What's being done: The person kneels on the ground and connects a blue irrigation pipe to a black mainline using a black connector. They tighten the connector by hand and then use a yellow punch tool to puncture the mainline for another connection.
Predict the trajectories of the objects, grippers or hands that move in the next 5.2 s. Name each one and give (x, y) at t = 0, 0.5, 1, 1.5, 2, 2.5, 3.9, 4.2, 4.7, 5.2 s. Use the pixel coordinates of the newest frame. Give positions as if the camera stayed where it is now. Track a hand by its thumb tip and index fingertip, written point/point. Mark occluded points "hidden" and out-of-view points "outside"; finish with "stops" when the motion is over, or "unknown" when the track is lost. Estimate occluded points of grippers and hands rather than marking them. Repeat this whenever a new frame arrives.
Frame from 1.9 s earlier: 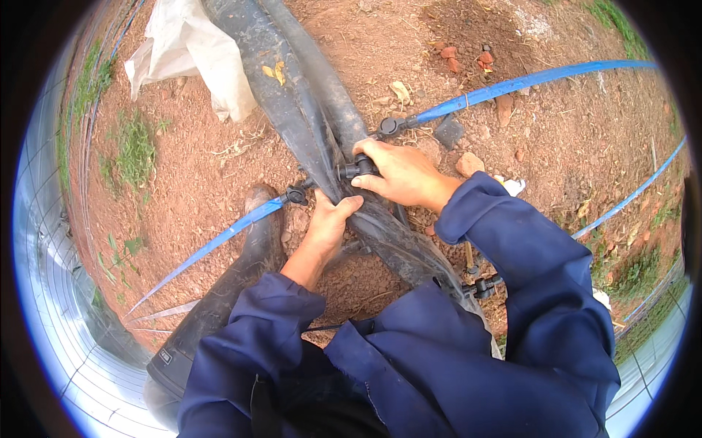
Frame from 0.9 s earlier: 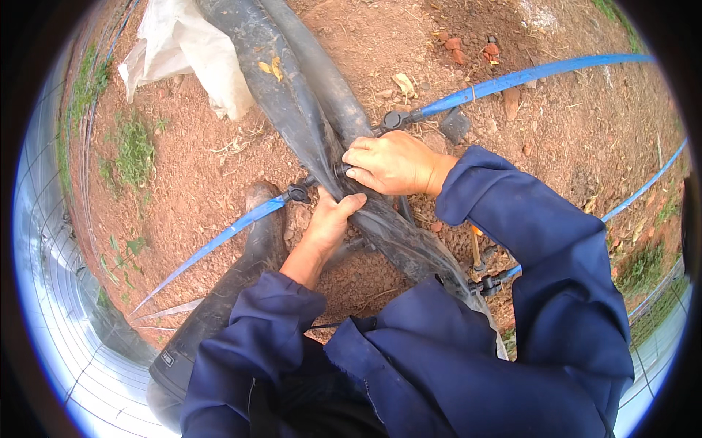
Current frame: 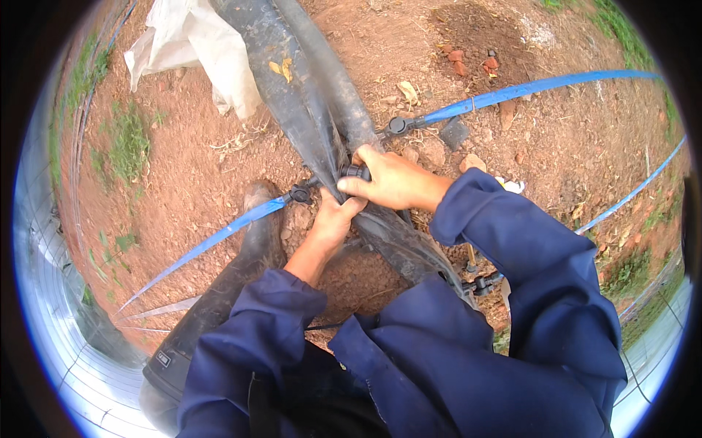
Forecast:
black lay-flat mainline hose: (319, 149) (318, 151) (318, 149) (316, 148) (320, 150) (338, 137) (314, 81) stops
black valve connector: (358, 173) (344, 171) (363, 177) (360, 174) (361, 174) (394, 150) (396, 152) (396, 151) (395, 148) (405, 148)
blue irrigation tape: (532, 87) (532, 87) (532, 87) (532, 87) (532, 87) (564, 94) (576, 64) (573, 68) (572, 69) (574, 60)
left hand: (362, 196)/(346, 177) (364, 197)/(348, 177) (362, 199)/(348, 181) (360, 201)/(348, 181) (361, 197)/(343, 177) (390, 179)/(353, 180) (375, 150)/(377, 145) (375, 146)/(376, 142) (381, 151)/(378, 140) (383, 154)/(383, 144)
right hand: (345, 183)/(364, 167) (342, 180)/(364, 182) (333, 173)/(348, 189) (349, 155)/(350, 175) (363, 185)/(373, 172) (411, 151)/(403, 132) (394, 169)/(400, 146) (393, 164)/(400, 147) (395, 162)/(403, 143) (395, 158)/(415, 144)

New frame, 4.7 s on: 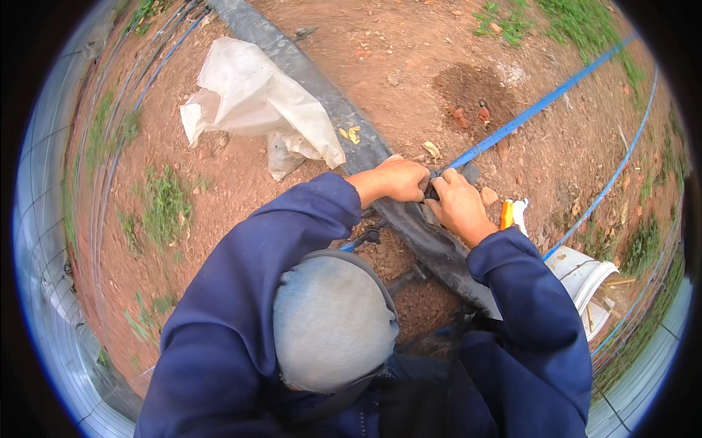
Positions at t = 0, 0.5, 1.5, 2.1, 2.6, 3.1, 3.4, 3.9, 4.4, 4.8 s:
blue irrigation tape: (537, 106) (541, 101) (542, 102) (541, 103) (543, 101) (536, 107) (529, 114) (528, 116) stops
left hand: (419, 198)/(415, 190) (422, 200)/(419, 193) (419, 193)/(414, 188) (427, 180)/(431, 182) (426, 185)/(437, 182) (426, 188)/(431, 185) (417, 197)/(418, 191) (413, 182)/(422, 170) (412, 177)/(421, 169) (412, 191)/(419, 179)
right hand: (432, 204)/(436, 189) (431, 202)/(444, 188) (430, 194)/(440, 180) (434, 205)/(441, 187) (434, 202)/(444, 188) (456, 172)/(464, 175) (446, 178)/(440, 185) (434, 171)/(437, 165) stops

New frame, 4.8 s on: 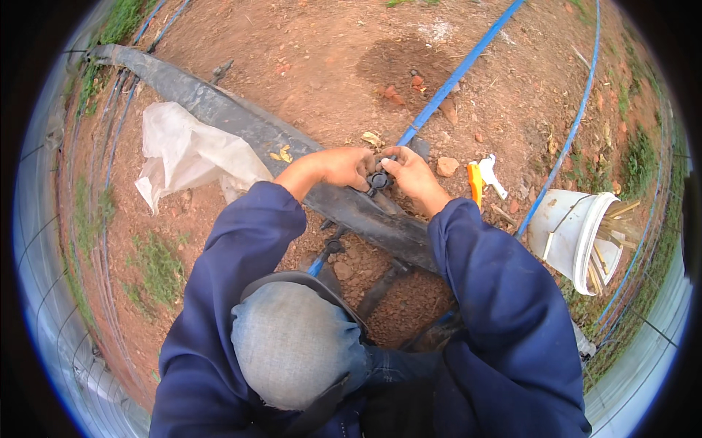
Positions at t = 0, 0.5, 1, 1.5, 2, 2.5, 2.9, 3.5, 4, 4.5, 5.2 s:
blue irrigation tape: (458, 72) (458, 74) (449, 86) (445, 90) (450, 84) (440, 96) (437, 102) (441, 95) (445, 89) (443, 92) (447, 85)
left hand: (364, 188)/(369, 172) (371, 195)/(379, 182) (368, 189)/(380, 171) (372, 197)/(370, 168) (363, 189)/(369, 175) (365, 199)/(369, 181) (368, 206)/(376, 184) stops
right hand: (382, 161)/(383, 154) (389, 161)/(392, 149) (389, 164)/(391, 160) (384, 163)/(388, 162) (384, 165)/(379, 175) (378, 180)/(382, 179) (383, 186)/(384, 187) (378, 174)/(380, 177) (388, 154)/(381, 165) (400, 162)/(392, 170) (403, 160)/(395, 169)

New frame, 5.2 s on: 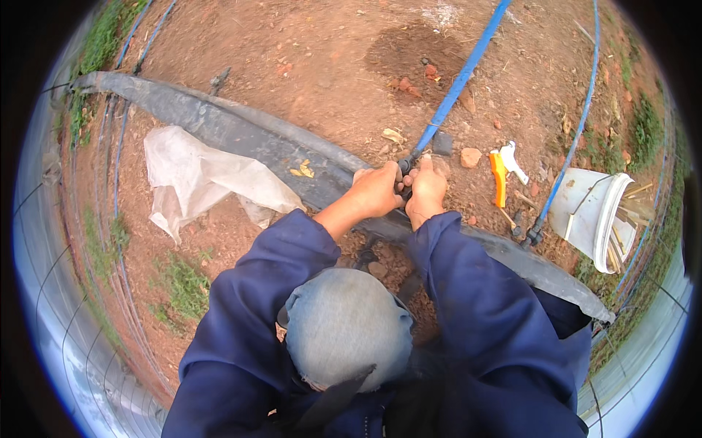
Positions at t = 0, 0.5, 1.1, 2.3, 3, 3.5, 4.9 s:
blue irrigation tape: (464, 74) (480, 35) (476, 30) (480, 49) (480, 46) (481, 39) (468, 73)
left hand: (400, 202)/(394, 179) (388, 183)/(382, 185) (390, 179)/(390, 171) (408, 192)/(415, 174) (405, 174)/(409, 163) (414, 152)/(412, 149) (422, 161)/(414, 158)
right hand: (425, 154)/(418, 164) (410, 162)/(408, 154) (408, 145)/(419, 139) (425, 165)/(426, 166) (431, 145)/(430, 157) (426, 127)/(423, 138) (427, 126)/(428, 137)

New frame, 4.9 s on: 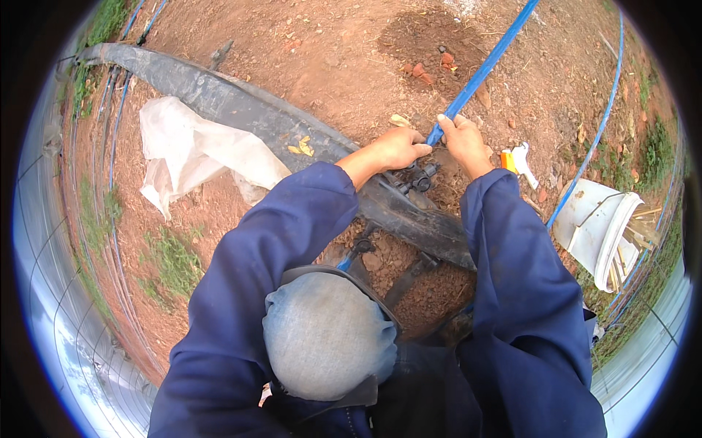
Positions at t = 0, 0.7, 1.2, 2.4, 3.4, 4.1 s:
left hand: (429, 152)/(420, 148) (432, 158)/(413, 148) (426, 155)/(417, 150) (431, 160)/(422, 135) stops
right hand: (438, 116)/(438, 128) (434, 115)/(434, 127) (432, 117)/(431, 127) (432, 127)/(432, 129) stops

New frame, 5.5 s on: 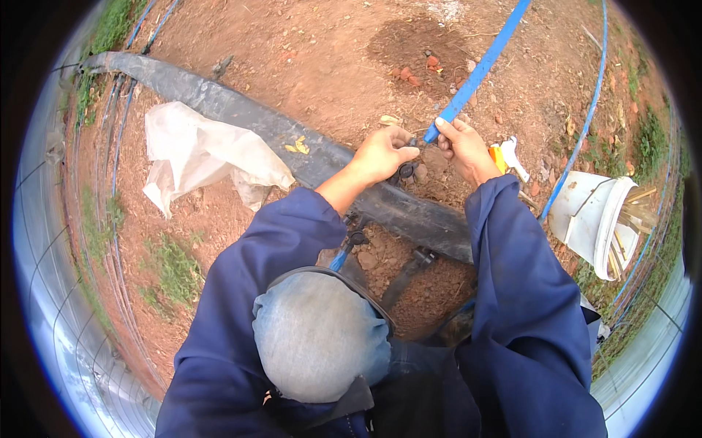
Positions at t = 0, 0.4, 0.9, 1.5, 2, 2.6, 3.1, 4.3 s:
left hand: (416, 154)/(410, 144) (417, 156)/(412, 143) (421, 145)/(417, 143) (416, 148)/(413, 150) (412, 154)/(419, 144) (413, 157)/(407, 155) stops
right hand: (436, 123)/(439, 129) (431, 121)/(433, 129) (420, 132)/(419, 140) (431, 116)/(431, 118) (425, 129)/(424, 133) (421, 133)/(420, 139) stops

